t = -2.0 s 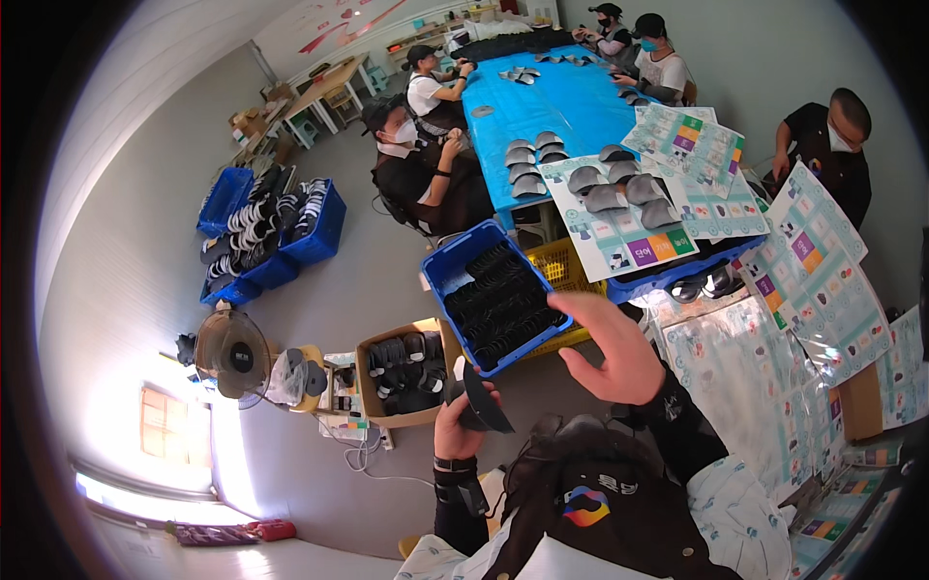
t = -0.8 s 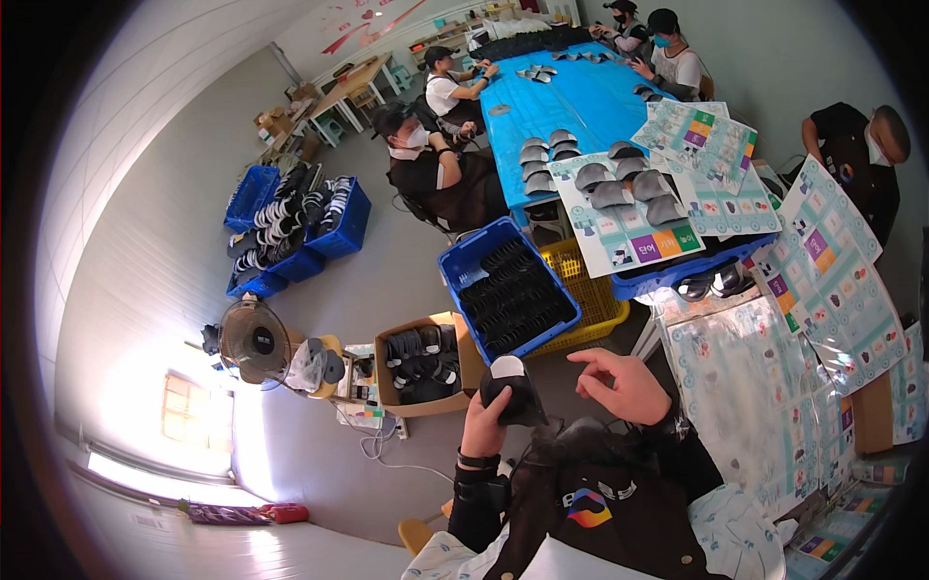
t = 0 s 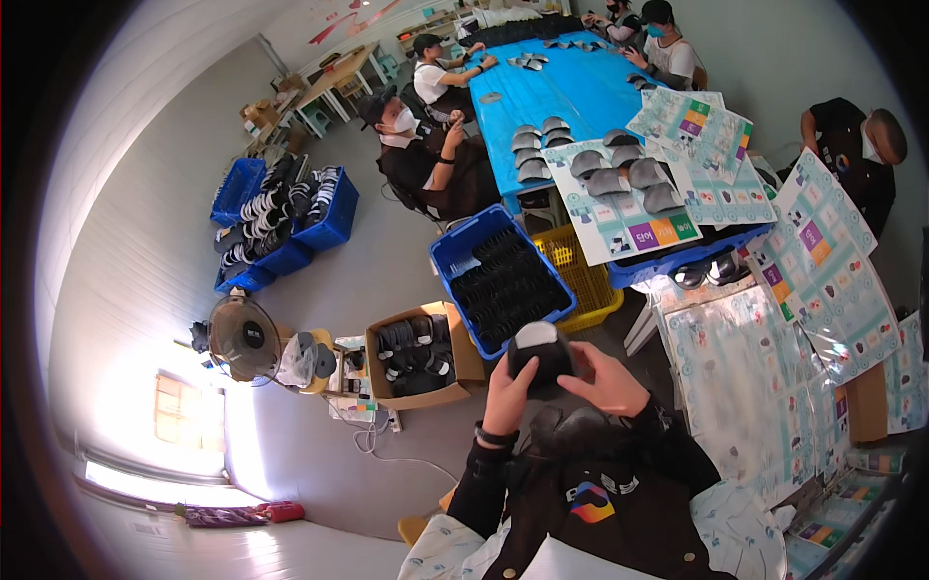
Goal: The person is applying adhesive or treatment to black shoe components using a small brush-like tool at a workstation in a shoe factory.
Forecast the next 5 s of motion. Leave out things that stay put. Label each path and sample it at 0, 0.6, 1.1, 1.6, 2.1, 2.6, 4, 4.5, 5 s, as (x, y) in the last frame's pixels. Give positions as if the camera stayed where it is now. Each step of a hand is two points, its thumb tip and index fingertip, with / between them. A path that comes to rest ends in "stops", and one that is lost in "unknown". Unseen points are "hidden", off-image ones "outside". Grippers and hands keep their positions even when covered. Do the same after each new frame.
black curved shoe piece with white patch: (540, 357) (582, 328) (582, 337) (569, 338) (538, 331) (517, 347) (753, 447) (764, 442) (760, 442)
adhesive spray gun with hoses: hidden hidden hidden hidden hidden hidden (720, 531) (765, 476) (774, 459)
left hand: (537, 361)/(533, 339) (574, 340)/(574, 328) (582, 342)/(583, 329) (570, 342)/(568, 327) (538, 342)/(537, 331) (512, 356)/(510, 348) (739, 430)/(736, 422) (750, 432)/(748, 422) (743, 425)/(743, 423)
right hand: (565, 374)/(569, 351) (594, 341)/(602, 322) (599, 346)/(605, 334) (587, 345)/(592, 333) (588, 356)/(602, 317) (644, 377)/(647, 361) (706, 535)/(722, 535) (758, 484)/(759, 479) (767, 468)/(768, 465)

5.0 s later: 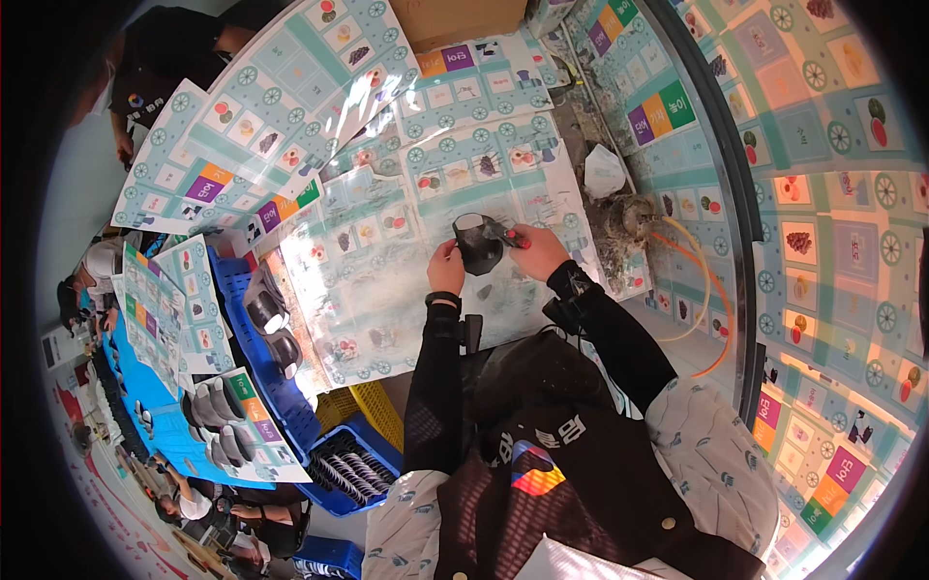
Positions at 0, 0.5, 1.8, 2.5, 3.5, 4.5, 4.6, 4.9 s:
black curved shoe piece with white patch: (478, 242) (480, 243) (484, 243) (476, 243) (476, 243) (361, 389) (349, 404) (275, 449)
adhesive spray gun with hoses: (504, 233) (521, 246) (526, 246) (511, 233) (530, 253) (576, 276) (572, 277) (551, 276)
left hand: (454, 247)/(453, 239) (457, 247)/(456, 239) (467, 244)/(458, 238) (435, 257)/(428, 255) (424, 263)/(424, 264) (354, 394)/(349, 399) (342, 407)/(337, 412) (266, 455)/(264, 459)
right hand: (515, 252)/(511, 240) (525, 256)/(526, 248) (531, 259)/(531, 251) (505, 249)/(501, 247) (525, 268)/(513, 252) (573, 273)/(570, 259) (571, 273)/(568, 260) (555, 280)/(550, 268)

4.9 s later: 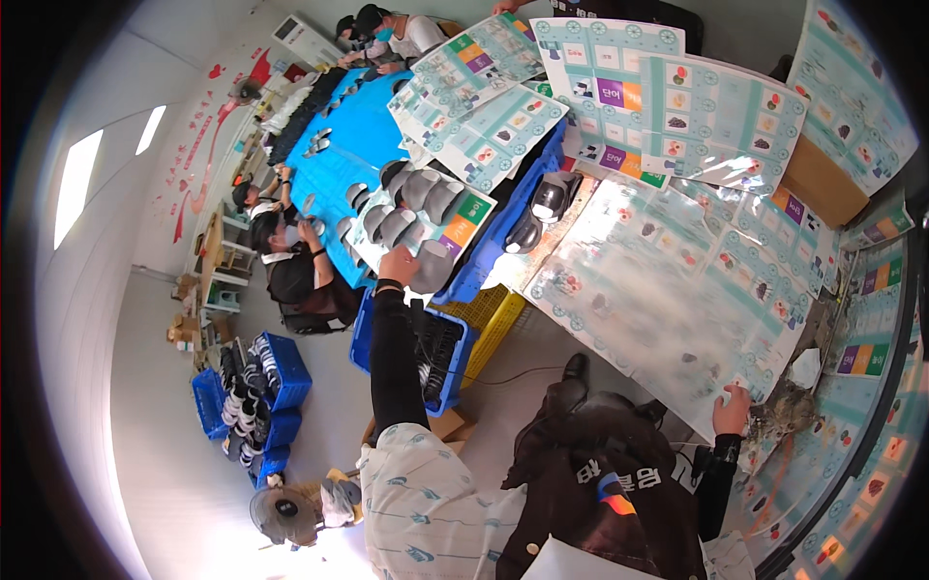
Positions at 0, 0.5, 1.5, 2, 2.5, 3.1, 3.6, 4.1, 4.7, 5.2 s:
black curved shoe piece with white patch: (430, 267) (424, 244) (413, 240) stops
black curved shoe piece with white patch: (523, 233) (523, 233) (523, 233) (523, 233) (523, 233) (525, 236) (602, 342) (657, 348) (648, 355) (712, 328)
adhesive spray gun with hoses: (733, 391) hidden hidden hidden (735, 417) (735, 417) (735, 417) (740, 416) (744, 416) (765, 398)
left hand: (415, 260)/(408, 260) (407, 236)/(412, 235) (441, 323)/(446, 334) (459, 320)/(463, 328) (520, 283)/(504, 272) (519, 254)/(518, 256) (601, 337)/(599, 297) (651, 344)/(649, 336) (632, 357)/(629, 355) (702, 319)/(696, 315)
right hand: (721, 402)/(727, 392) (688, 380)/(692, 368) (598, 326)/(597, 318) (607, 332)/(604, 324) (636, 358)/(638, 349) (633, 398)/(639, 390) (626, 355)/(631, 341) (724, 411)/(738, 395) (725, 417)/(737, 409) (746, 418)/(749, 401)

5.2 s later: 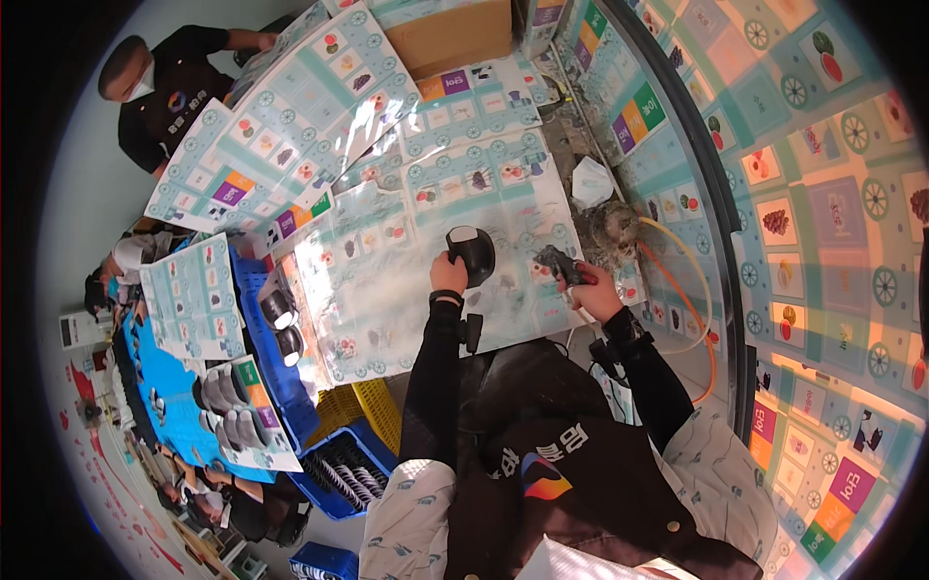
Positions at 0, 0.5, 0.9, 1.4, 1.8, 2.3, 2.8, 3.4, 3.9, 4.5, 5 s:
black curved shoe piece with white patch: (470, 255) (464, 253) (467, 252) (469, 252) (469, 252) (470, 252) (470, 251) (454, 252) (454, 252) (454, 252) (449, 244)
adhesive spray gun with hoses: (560, 265) (486, 251) (478, 240) (492, 239) (499, 248) (500, 254) (505, 258) (473, 243) (466, 251) (490, 256) (585, 277)
left hand: (459, 256)/(454, 256) (455, 250)/(450, 251) (451, 251)/(451, 250) (453, 252)/(454, 249) (452, 251)/(451, 248) (451, 252)/(450, 248) (463, 249)/(452, 247) (423, 263)/(418, 262) (407, 278)/(408, 276) (420, 252)/(406, 260) (477, 254)/(417, 241)
right hand: (569, 290)/(559, 273) (499, 267)/(500, 256) (493, 251)/(493, 244) (505, 253)/(507, 248) (510, 262)/(512, 259) (508, 272)/(510, 265) (516, 271)/(518, 268) (479, 258)/(477, 255) (475, 263)/(475, 262) (508, 274)/(500, 262) (590, 292)/(595, 265)

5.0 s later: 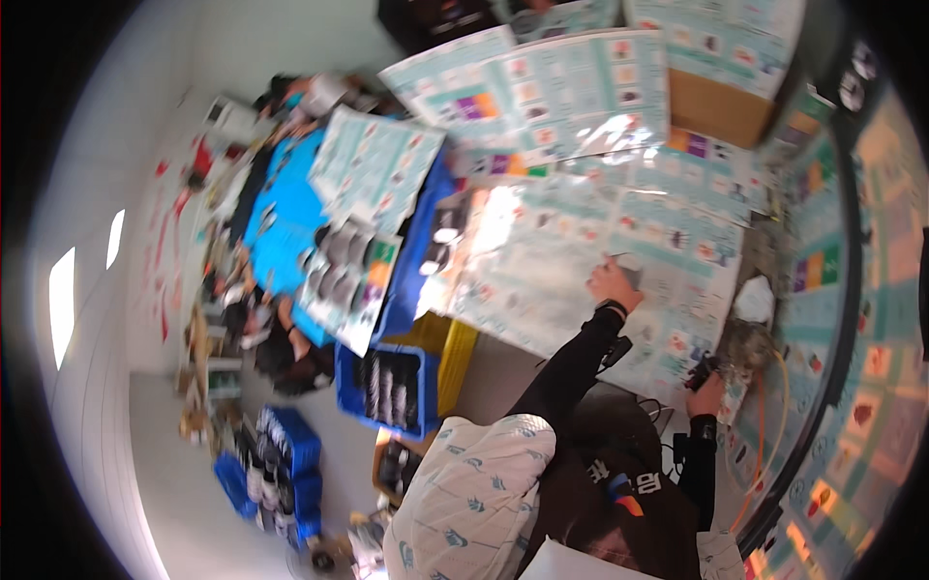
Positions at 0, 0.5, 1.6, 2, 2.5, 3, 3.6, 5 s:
black curved shoe piece with white patch: (624, 273) (391, 311) (368, 286) stops
adhesive spray gun with hoses: (701, 373) (691, 363) hidden hidden hidden (668, 397) stops
left hand: (638, 296)/(601, 252) (423, 311)/(382, 286) (391, 286)/(360, 271) (440, 331)/(427, 308) (443, 359)/(425, 324) (398, 380)/(384, 349) (342, 414)/(323, 391) (335, 430)/(316, 408)
right hand: (695, 389)/(714, 369) (692, 372)/(702, 357) (601, 318)/(602, 302) (469, 319)/(480, 323) (438, 355)/(454, 361) (409, 379)/(422, 387) (349, 408)/(361, 419) (334, 425)/(351, 437)

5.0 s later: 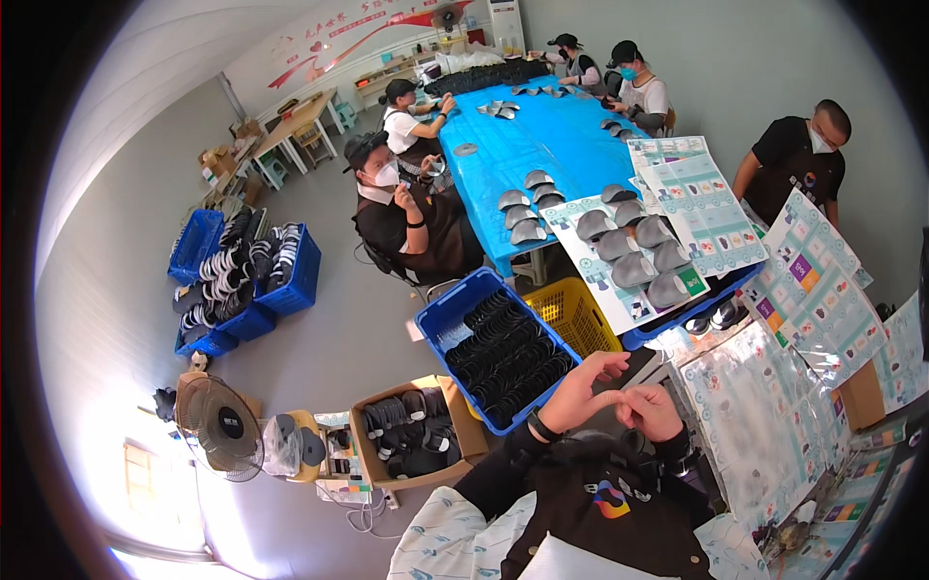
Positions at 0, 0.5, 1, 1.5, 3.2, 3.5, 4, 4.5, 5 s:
left hand: (622, 396)/(626, 355) (613, 400)/(614, 358) (621, 401)/(627, 358) (626, 400)/(630, 354) (612, 392)/(615, 355) (499, 350)/(544, 317) (515, 365)/(523, 345) (400, 343)/(461, 320) (445, 357)/(491, 349)
right hand: (629, 392)/(625, 417) (615, 401)/(614, 419) (626, 405)/(624, 418) (632, 401)/(630, 423) (621, 397)/(621, 396) (681, 386)/(628, 309) (583, 415)/(570, 334) (680, 278)/(625, 273) (645, 338)/(611, 355)

